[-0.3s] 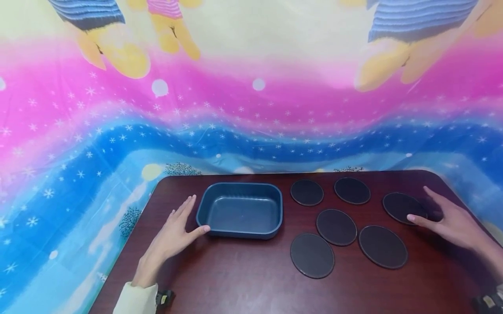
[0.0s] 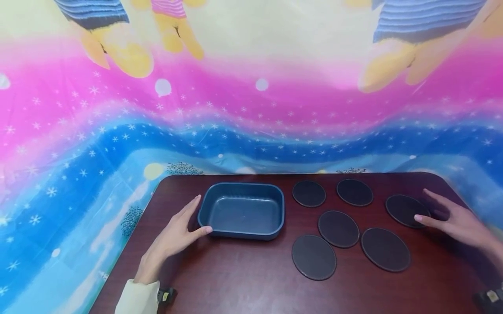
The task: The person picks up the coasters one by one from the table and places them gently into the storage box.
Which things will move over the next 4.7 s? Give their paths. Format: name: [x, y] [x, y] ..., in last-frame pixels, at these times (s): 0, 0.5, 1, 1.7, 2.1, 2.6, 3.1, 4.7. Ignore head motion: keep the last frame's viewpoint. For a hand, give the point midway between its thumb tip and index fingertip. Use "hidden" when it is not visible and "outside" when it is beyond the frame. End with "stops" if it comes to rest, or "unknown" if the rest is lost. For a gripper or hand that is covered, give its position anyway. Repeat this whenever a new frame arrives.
dark round coaster: [407, 211] [407, 211] [407, 211] [407, 211] [408, 209] [413, 208] [414, 208] [391, 201]
right hand: [423, 202] [422, 198] [420, 196] [416, 207] [415, 207] [422, 204] [425, 200] [404, 196]

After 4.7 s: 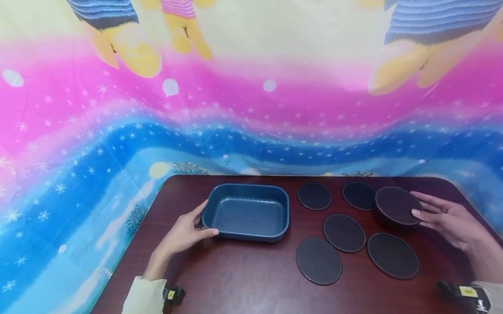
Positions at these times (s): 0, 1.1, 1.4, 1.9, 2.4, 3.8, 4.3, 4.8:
dark round coaster: [398, 206] [367, 205] [358, 204] [347, 203] [336, 203] [303, 204] [290, 206] [281, 207]
right hand: [413, 201] [381, 201] [371, 200] [362, 198] [351, 198] [317, 197] [304, 198] [293, 200]

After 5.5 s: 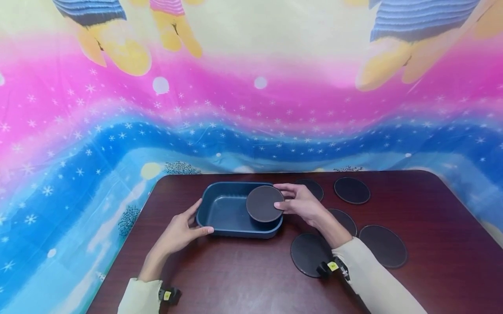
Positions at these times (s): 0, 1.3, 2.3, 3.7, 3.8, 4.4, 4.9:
dark round coaster: [266, 204] [257, 208] [257, 212] [255, 218] stops
right hand: [276, 195] [266, 199] [264, 200] [353, 204] [360, 206] [389, 217] [394, 228]

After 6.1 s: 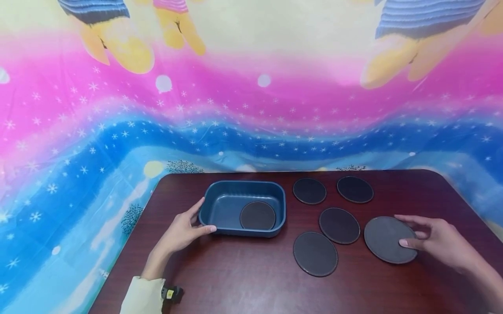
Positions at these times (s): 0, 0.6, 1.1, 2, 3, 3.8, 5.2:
dark round coaster: [391, 240] [382, 224] [378, 212] [363, 203] [340, 200] [324, 198] [301, 201]
right hand: [400, 229] [396, 214] [392, 205] [379, 196] [354, 192] [339, 189] [315, 192]

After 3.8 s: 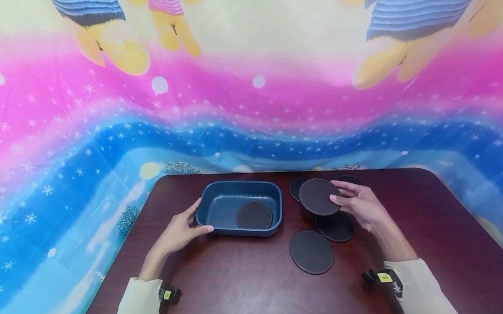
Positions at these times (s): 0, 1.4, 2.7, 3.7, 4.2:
dark round coaster: [320, 196] [297, 200] [273, 203] [260, 205] [255, 208]
right hand: [334, 188] [310, 191] [285, 193] [271, 194] [264, 197]

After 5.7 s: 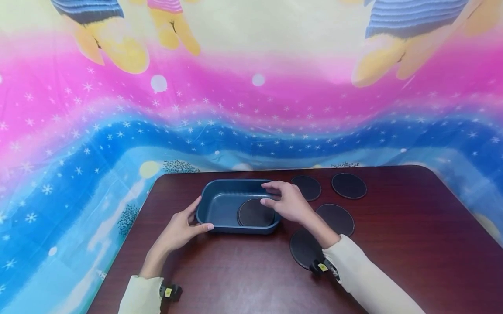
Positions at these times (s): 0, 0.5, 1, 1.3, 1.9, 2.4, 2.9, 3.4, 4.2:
right hand: [264, 194] [289, 189] [309, 191] [324, 187] [346, 179] [353, 176] [356, 172] [352, 182] [361, 176]

